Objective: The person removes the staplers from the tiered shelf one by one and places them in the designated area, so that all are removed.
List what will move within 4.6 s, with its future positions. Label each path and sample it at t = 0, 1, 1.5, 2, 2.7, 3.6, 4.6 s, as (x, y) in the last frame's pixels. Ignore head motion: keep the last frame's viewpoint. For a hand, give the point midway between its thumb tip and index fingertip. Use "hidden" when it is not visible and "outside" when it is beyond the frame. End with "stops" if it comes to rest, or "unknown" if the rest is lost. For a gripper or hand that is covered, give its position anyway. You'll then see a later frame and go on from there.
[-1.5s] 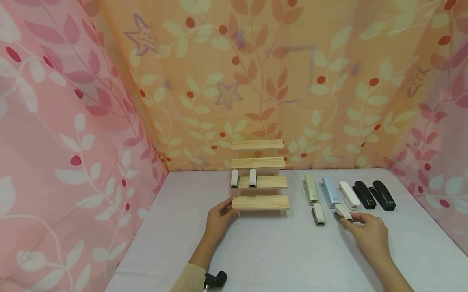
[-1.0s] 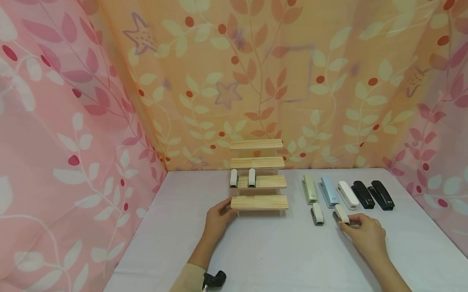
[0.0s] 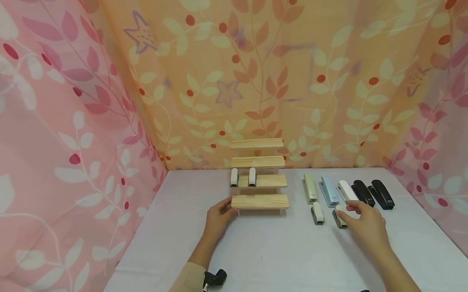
small white stapler: (252, 177) (252, 177) (252, 177) (252, 177) (252, 176) (257, 176) (288, 178)
right hand: (342, 208) (286, 178) (263, 180) (253, 183) (249, 183) (258, 182) (293, 183)

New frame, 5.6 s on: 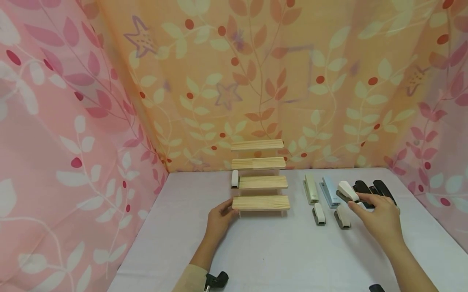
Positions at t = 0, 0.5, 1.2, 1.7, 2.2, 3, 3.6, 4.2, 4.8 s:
small white stapler: (347, 192) (363, 206) (367, 215) stops
right hand: (355, 199) (370, 211) (374, 220) (371, 225) (370, 225) (350, 197) (307, 178) (270, 175) (245, 182)

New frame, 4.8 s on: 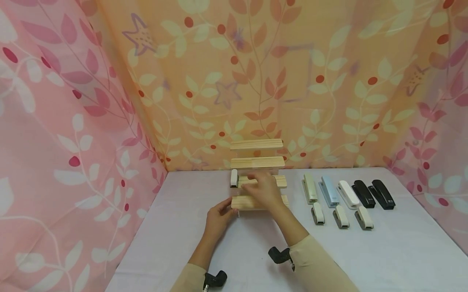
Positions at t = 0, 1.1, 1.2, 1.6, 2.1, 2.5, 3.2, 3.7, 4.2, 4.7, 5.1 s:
small white stapler: (233, 178) (234, 177) (234, 177) (235, 177) (236, 178) (240, 176) (272, 175) (303, 178) (337, 184) (369, 197) (385, 208)
right hand: (244, 182) (230, 182) (231, 182) (234, 183) (238, 182) (243, 180) (277, 179) (309, 182) (345, 190) (378, 204) (393, 214)

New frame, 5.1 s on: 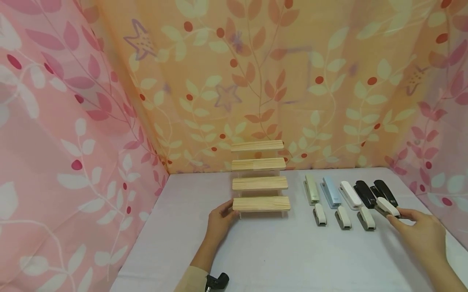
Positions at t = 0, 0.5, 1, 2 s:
small white stapler: (387, 208) (389, 215) (387, 217) (385, 219)
right hand: (396, 215) (399, 222) (395, 226) (392, 229)

